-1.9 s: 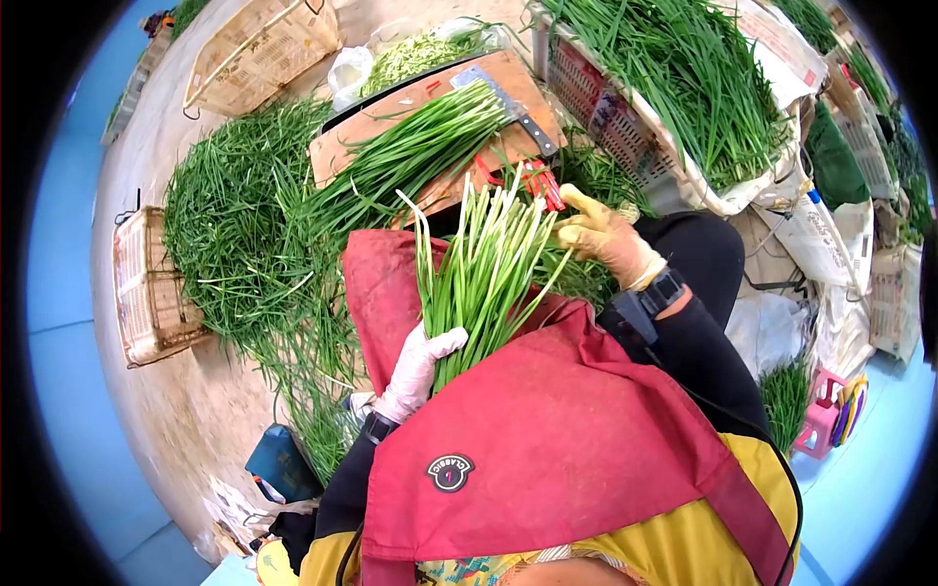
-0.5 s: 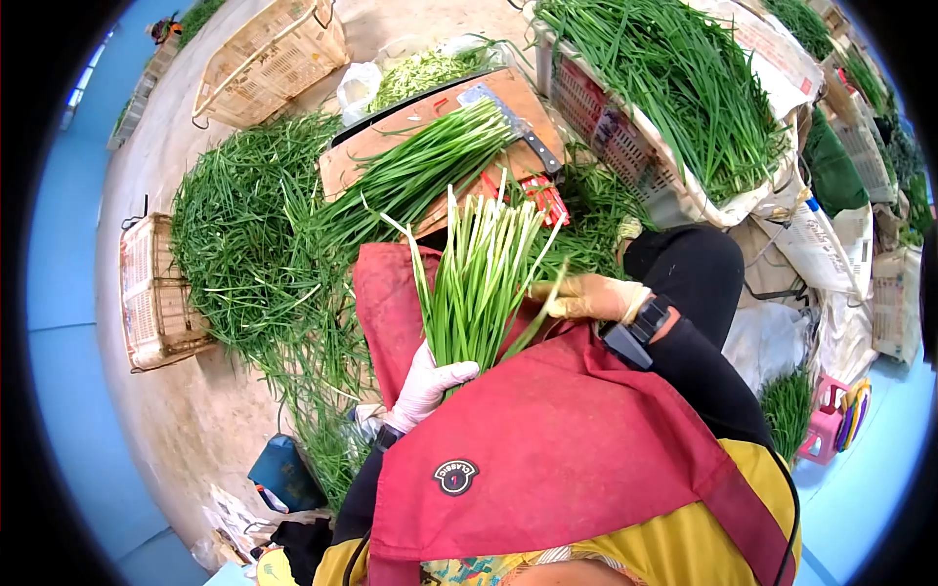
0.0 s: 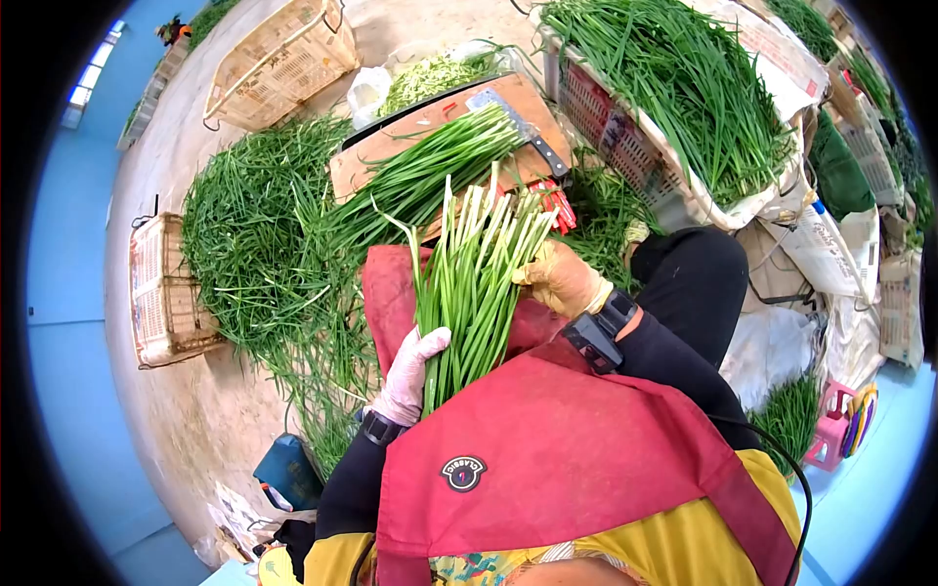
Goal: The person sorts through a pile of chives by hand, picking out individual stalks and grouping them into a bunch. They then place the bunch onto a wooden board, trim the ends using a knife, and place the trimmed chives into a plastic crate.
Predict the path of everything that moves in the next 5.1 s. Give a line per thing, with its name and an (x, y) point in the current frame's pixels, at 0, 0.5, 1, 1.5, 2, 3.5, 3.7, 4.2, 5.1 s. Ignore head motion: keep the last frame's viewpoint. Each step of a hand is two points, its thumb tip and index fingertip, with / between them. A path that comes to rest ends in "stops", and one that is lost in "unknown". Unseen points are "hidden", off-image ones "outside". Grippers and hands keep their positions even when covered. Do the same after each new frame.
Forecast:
left hand: (449, 330)/(460, 307) (482, 364)/(492, 326) (484, 361)/(488, 324) (478, 361)/(481, 323) (468, 361)/(466, 314) stops
right hand: (514, 268)/(496, 238) (526, 270)/(507, 241) (510, 252)/(495, 233) (565, 236)/(550, 217) (508, 269)/(516, 269) (574, 236)/(581, 232) (575, 239)/(579, 232) (575, 242)/(581, 237) (582, 235)/(576, 231)

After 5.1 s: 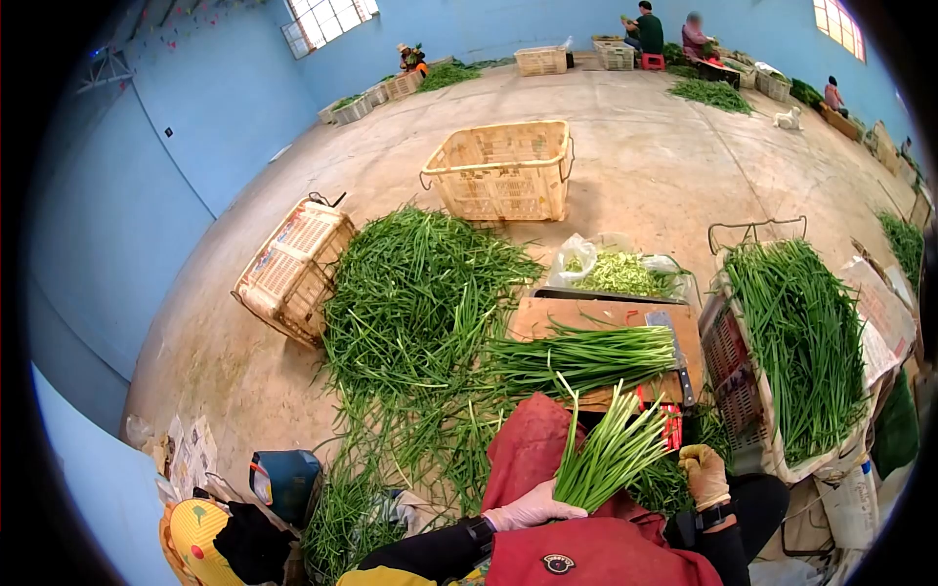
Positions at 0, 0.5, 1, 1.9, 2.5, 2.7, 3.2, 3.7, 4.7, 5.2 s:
right hand: (687, 456)/(684, 452) (684, 457)/(679, 455) (687, 462)/(681, 456) (638, 456)/(638, 436) (646, 454)/(643, 428) (638, 462)/(634, 440) (677, 435)/(671, 427) (632, 457)/(639, 453) (654, 434)/(660, 415) (708, 398)/(704, 395)

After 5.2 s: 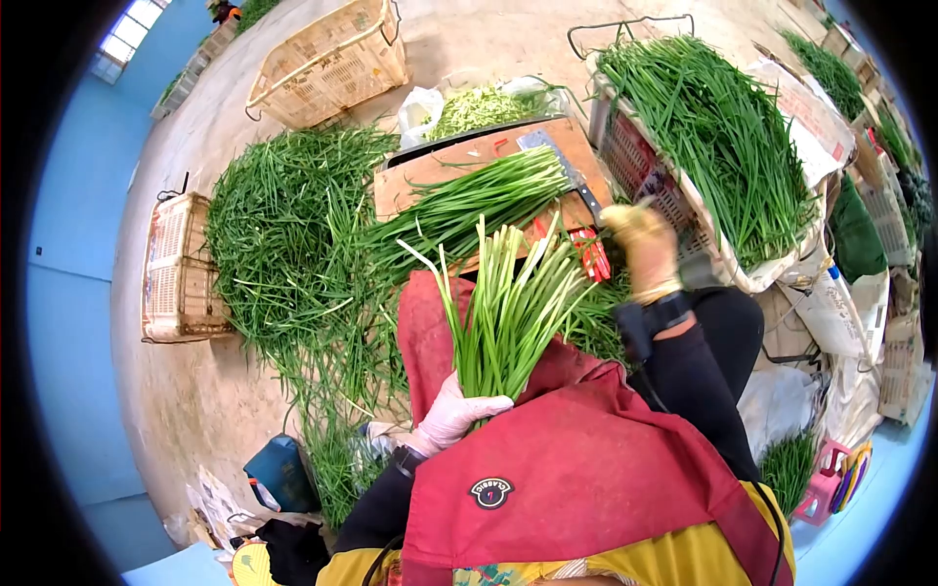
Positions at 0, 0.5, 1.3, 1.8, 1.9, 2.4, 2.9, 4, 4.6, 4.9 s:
bunch of green chives: (504, 319) (511, 324) (515, 340) (501, 350) (505, 353) (511, 356) (507, 364) (490, 403) (540, 384) (534, 390)
left hand: (508, 398)/(508, 359) (505, 399)/(512, 359) (499, 410)/(513, 364) (492, 288)/(484, 227) (527, 281)/(521, 220) (533, 266)/(539, 223) (580, 239)/(573, 236) (605, 289)/(602, 262) (515, 344)/(522, 332) (500, 329)/(499, 324)
right hand: (618, 214)/(613, 212) (564, 323)/(551, 270) (558, 291)/(489, 258) (522, 287)/(497, 252) (519, 293)/(500, 253) (521, 294)/(512, 266) (522, 305)/(503, 281) (544, 302)/(518, 294) (641, 304)/(634, 280) (632, 307)/(616, 281)

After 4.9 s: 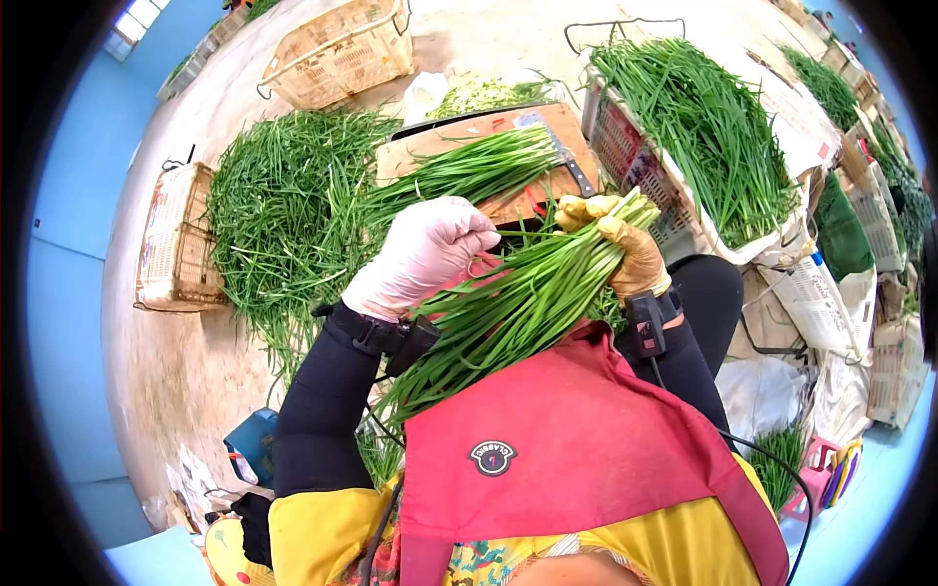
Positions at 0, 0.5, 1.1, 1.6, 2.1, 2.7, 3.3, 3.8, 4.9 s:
bunch of green chives: (520, 302) (524, 310) (644, 244) (665, 227) (507, 147) (412, 62) (481, 135) (477, 139) (485, 140)
left hand: (490, 238)/(490, 234) (491, 189)/(489, 182) (399, 225)/(400, 194) (608, 240)/(589, 128) (490, 85)/(467, 60) (406, 97)/(398, 63) (501, 165)/(497, 112) (504, 170)/(499, 114) (508, 170)/(500, 114)
right hand: (610, 220)/(594, 201) (591, 222)/(573, 199) (767, 196)/(769, 173) (698, 147)/(699, 128) (509, 144)/(529, 48) (604, 239)/(593, 229) (576, 189)/(568, 183) (526, 160)/(521, 162) (530, 180)/(538, 191)

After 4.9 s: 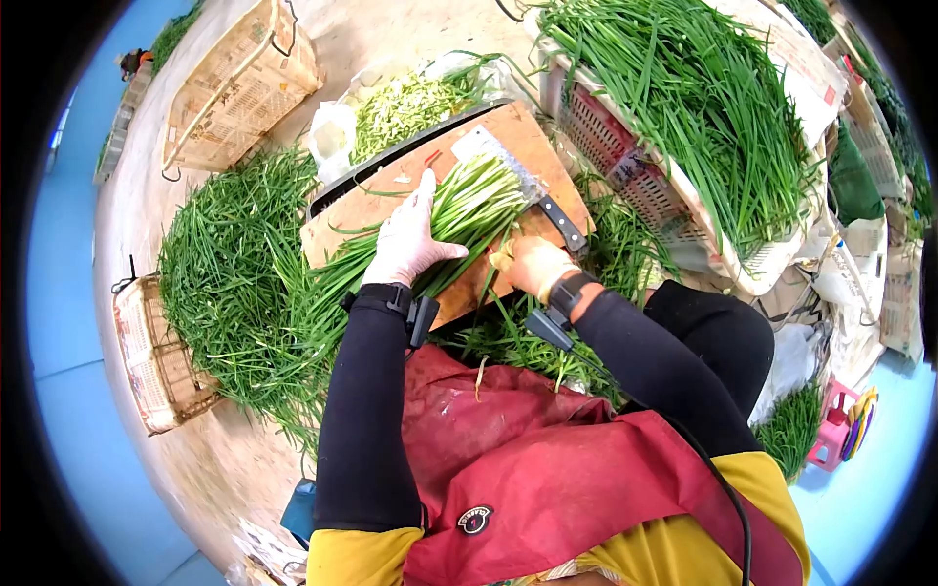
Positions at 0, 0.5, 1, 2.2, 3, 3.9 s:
bunch of green chives: (418, 234) (421, 238) (417, 247) (413, 238) (436, 232) (388, 248)
left hand: (462, 251)/(429, 167) (466, 255)/(428, 168) (465, 258)/(427, 170) (468, 254)/(445, 167) (467, 253)/(445, 166) (561, 229)/(527, 147)
right hand: (496, 258)/(509, 260) (494, 239)/(515, 241) (572, 226)/(582, 224) (494, 161)/(485, 152) (730, 197)/(726, 202) (805, 225)/(797, 221)

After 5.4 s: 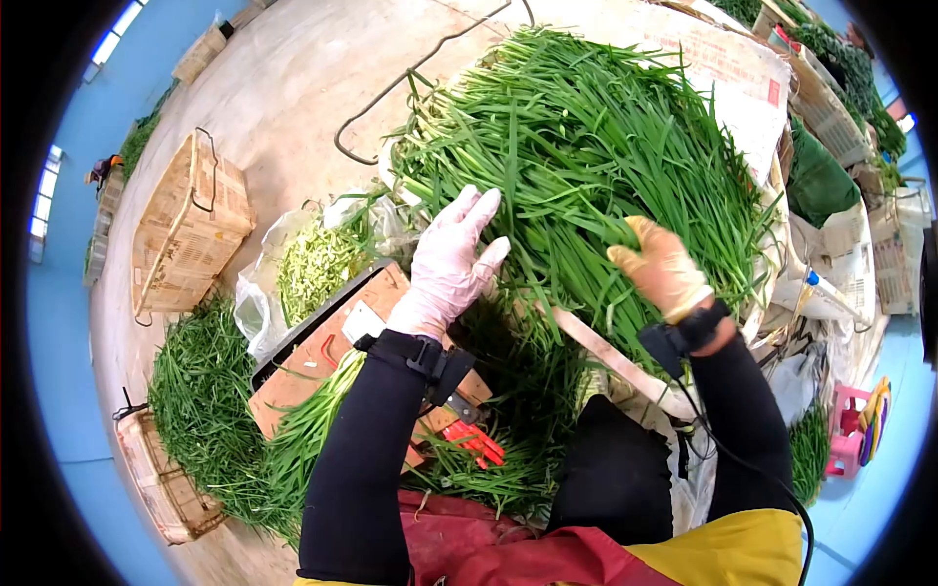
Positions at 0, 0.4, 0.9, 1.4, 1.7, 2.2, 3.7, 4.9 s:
few long chive stalks: hidden (611, 210) (651, 239) (739, 267) (814, 331) hidden outside hidden
left hand: (500, 238)/(492, 188) (518, 233)/(504, 163) (522, 234)/(514, 172) (523, 237)/(512, 173) (533, 254)/(511, 179) outside/(820, 581) outside outside
right hand: (611, 249)/(620, 221) (656, 244)/(662, 231) (712, 266)/(710, 269) (856, 322)/(849, 304) unknown

